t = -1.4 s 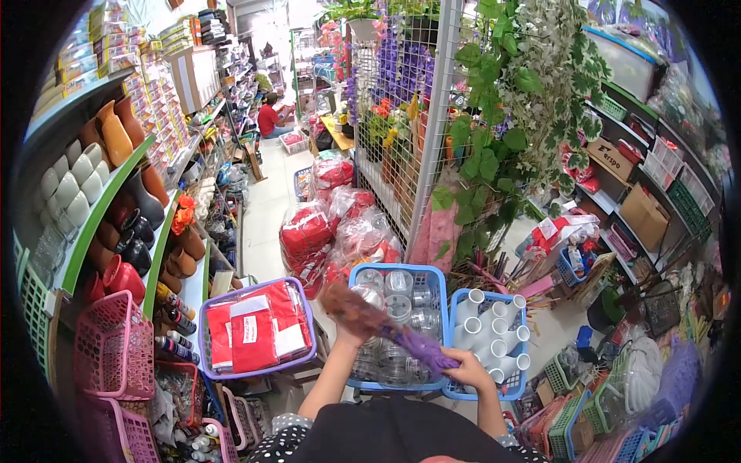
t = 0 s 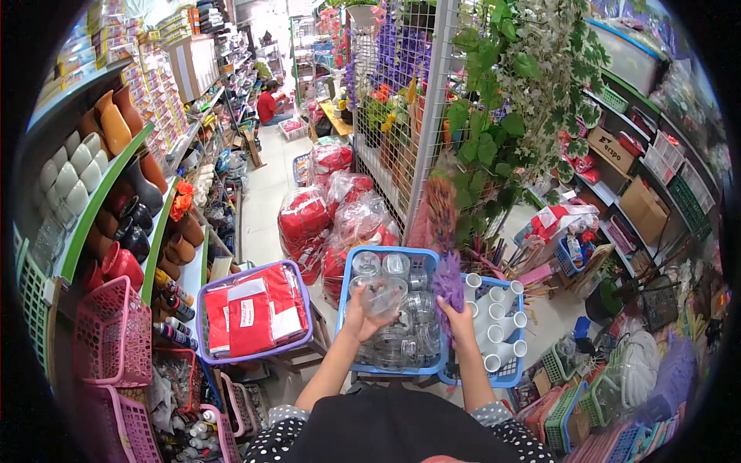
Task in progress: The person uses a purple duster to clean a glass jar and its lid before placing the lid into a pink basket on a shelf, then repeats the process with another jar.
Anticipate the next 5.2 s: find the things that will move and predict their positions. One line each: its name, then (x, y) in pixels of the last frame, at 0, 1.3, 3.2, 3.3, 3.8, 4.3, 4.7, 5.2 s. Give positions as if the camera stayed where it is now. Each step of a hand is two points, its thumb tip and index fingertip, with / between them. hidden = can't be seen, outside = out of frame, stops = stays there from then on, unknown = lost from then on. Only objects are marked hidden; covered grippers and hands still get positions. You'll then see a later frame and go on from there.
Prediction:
purple and brown duster: (447, 257) (355, 321) (358, 305) (352, 310) (430, 284) (423, 301) (419, 321) (427, 321)
clear round jar with lid: (381, 299) (336, 292) (330, 304) (332, 304) (355, 297) (375, 284) (379, 293) (390, 297)
left hand: (363, 285)/(385, 282) (322, 291)/(342, 281) (308, 288)/(333, 281) (313, 287)/(338, 282) (356, 302)/(358, 285) (388, 294)/(384, 280) (401, 290)/(395, 278) (404, 305)/(397, 291)
right hand: (441, 301)/(447, 294) (402, 353)/(400, 327) (388, 360)/(390, 338) (389, 358)/(390, 335) (439, 335)/(446, 320) (458, 352)/(459, 332) (468, 358)/(465, 338) (476, 358)/(471, 337)

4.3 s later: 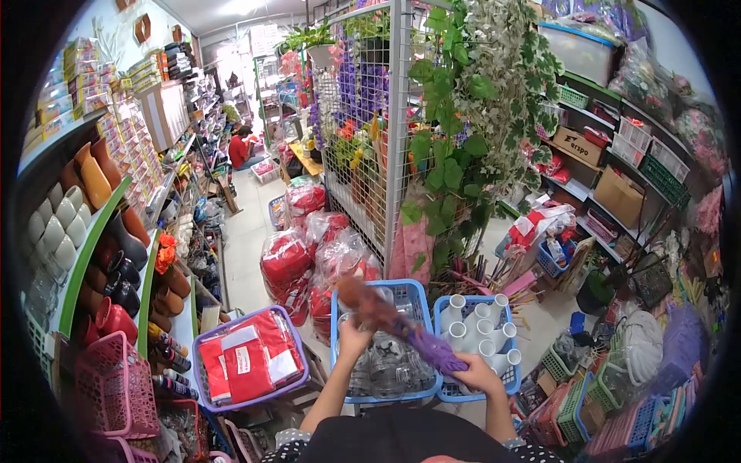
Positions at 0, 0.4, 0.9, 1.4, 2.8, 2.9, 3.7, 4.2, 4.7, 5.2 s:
purple and brown duster: (409, 330) (407, 348) (413, 348) (430, 326) (364, 334) (371, 320) (375, 317) (379, 318) (410, 311) (383, 321)
clear round jar with lid: (361, 319) (366, 327) (377, 330) (385, 331) (344, 326) (350, 323) (348, 323) (351, 328) (361, 335) (367, 358)
left hand: (375, 327)/(369, 315) (387, 322)/(379, 312) (392, 336)/(383, 324) (391, 340)/(384, 330) (334, 308)/(346, 304) (331, 307)/(344, 303) (338, 311)/(348, 304) (360, 333)/(351, 320) (371, 338)/(360, 329) (370, 362)/(362, 356)
right hand: (450, 372)/(448, 353) (461, 375)/(454, 357) (469, 374)/(461, 355) (468, 364)/(462, 349) (411, 361)/(408, 344) (410, 360)/(408, 342) (418, 356)/(413, 341) (424, 358)/(421, 337) (432, 347)/(434, 330) (413, 350)/(405, 327)

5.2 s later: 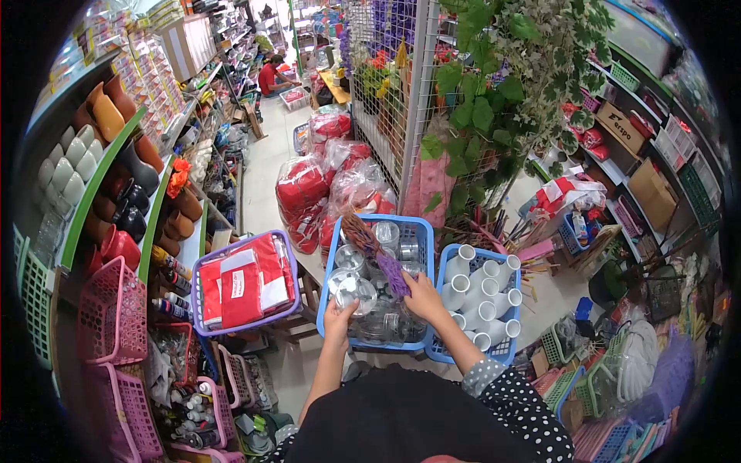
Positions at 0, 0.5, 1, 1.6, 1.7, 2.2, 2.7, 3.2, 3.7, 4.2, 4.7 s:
clear round jar with lid: (355, 296) (364, 298) (324, 309) (202, 435) (199, 446) (128, 448) (104, 430) (133, 443) (135, 439) (128, 436) (128, 436)
left hand: (357, 302)/(351, 294) (365, 303)/(359, 295) (323, 317)/(317, 306) (205, 439)/(195, 434) (203, 450)/(192, 447) (141, 455)/(123, 452) (110, 435)/(116, 436) (122, 452)/(122, 462) (129, 450)/(123, 460) (117, 446)/(112, 453) (200, 421)/(189, 413)
right hand: (407, 296)/(404, 270) (399, 286)/(397, 266) (330, 300)/(325, 287) (197, 424)/(191, 416) (195, 436)/(188, 428) (147, 455)/(112, 429) (117, 440)/(91, 413) (147, 450)/(121, 424) (150, 446)/(126, 422) (99, 423)/(93, 415) (212, 398)/(209, 393)

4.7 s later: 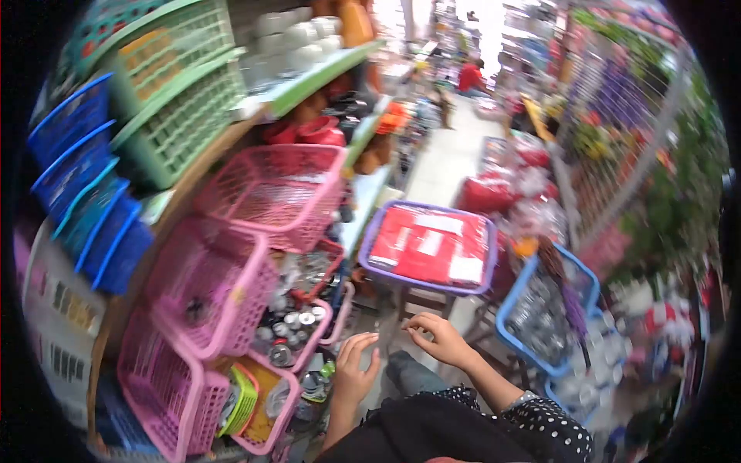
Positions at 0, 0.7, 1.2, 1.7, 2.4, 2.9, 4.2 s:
purple and brown duster: (566, 293) (566, 293) (566, 293) (566, 293) (555, 291) (593, 289) (570, 281)
clear round jar with lid: hidden (524, 344) (524, 344) (536, 321) (523, 287) (526, 278) (518, 291)
left hand: (377, 353)/(375, 340) (523, 354)/(528, 346) (571, 336)/(568, 327) (569, 313)/(564, 309) (555, 288)/(551, 282) (552, 280)/(549, 275) (546, 282)/(543, 271)
right hand: (410, 335)/(408, 328) (573, 348)/(577, 333) (570, 347)/(582, 338) (582, 311)/(582, 307) (561, 327)/(572, 312) (601, 333)/(604, 315) (574, 331)/(584, 309)

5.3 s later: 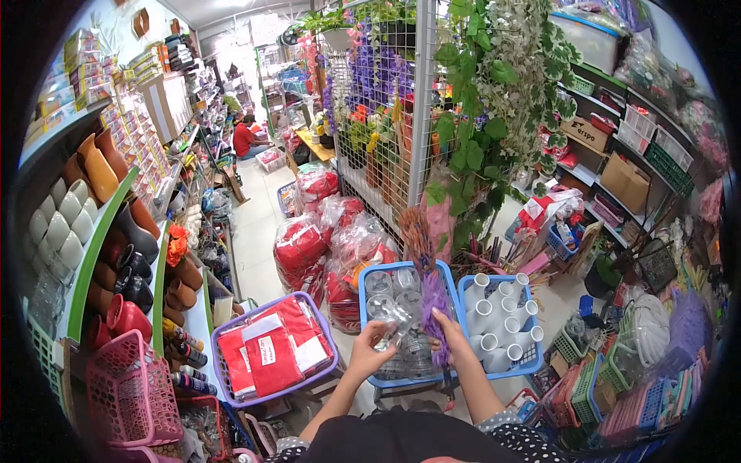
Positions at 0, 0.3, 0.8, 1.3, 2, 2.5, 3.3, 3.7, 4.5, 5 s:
purple and brown duster: (430, 282) (426, 278) (415, 293) (430, 322) (415, 333) (422, 325) (450, 303) (438, 309) (440, 305) (446, 295)
clear round jar with lid: (391, 325) (406, 320) (394, 316) (385, 309) (375, 316) (378, 312) (395, 296) (388, 295) (390, 293) (385, 287)
left hand: (393, 344)/(385, 326) (395, 343)/(403, 330) (409, 336)/(379, 301) (400, 320)/(374, 293) (397, 326)/(379, 295) (397, 323)/(371, 295) (404, 302)/(397, 291) (403, 290)/(394, 278) (399, 291)/(392, 279) (393, 292)/(384, 287)
right hand: (435, 312)/(430, 319) (426, 306)/(424, 311) (438, 328)/(439, 318) (466, 363)/(463, 337) (466, 364)/(460, 340) (466, 364)/(461, 339) (480, 346)/(478, 321) (481, 345)/(473, 323) (485, 339)/(480, 315) (481, 337)/(478, 315)

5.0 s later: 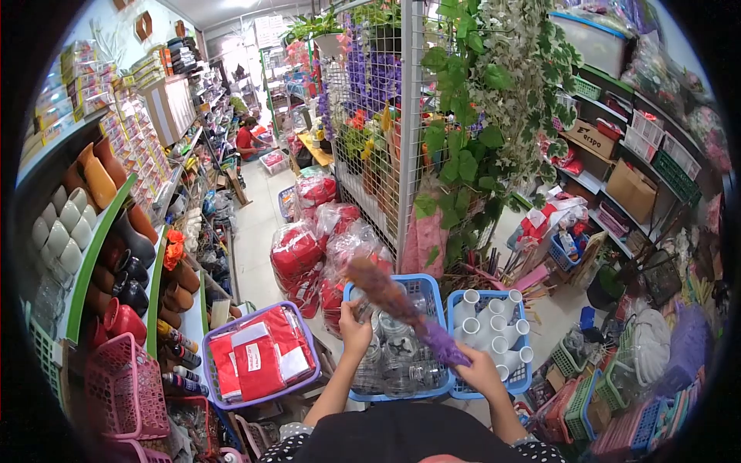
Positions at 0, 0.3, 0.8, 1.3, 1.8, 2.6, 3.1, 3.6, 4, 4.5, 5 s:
purple and brown duster: (418, 321) (413, 318) (401, 323) (394, 329) (410, 306) (419, 303) (437, 279) (398, 285) (409, 326) (404, 303) (382, 324)
clear round jar with lid: (360, 306) (360, 306) (363, 307) (366, 308) (376, 313) (371, 314) (388, 325) (388, 317) (361, 313) (370, 326) (364, 339)
left hand: (369, 311)/(359, 306) (360, 305)/(360, 298) (346, 302)/(362, 292) (353, 306)/(374, 297) (365, 307)/(373, 300) (382, 317)/(374, 308) (393, 328)/(386, 321) (407, 335)/(373, 305) (384, 331)/(357, 304) (392, 338)/(353, 314) (384, 350)/(344, 332)
right hand: (455, 364)/(454, 341) (454, 361)/(452, 338) (448, 352)/(442, 329) (447, 348)/(438, 327) (452, 341)/(446, 318) (449, 357)/(444, 332) (436, 318)/(436, 317) (415, 332)/(422, 316) (446, 360)/(443, 338) (421, 334)/(425, 317) (409, 347)/(411, 327)

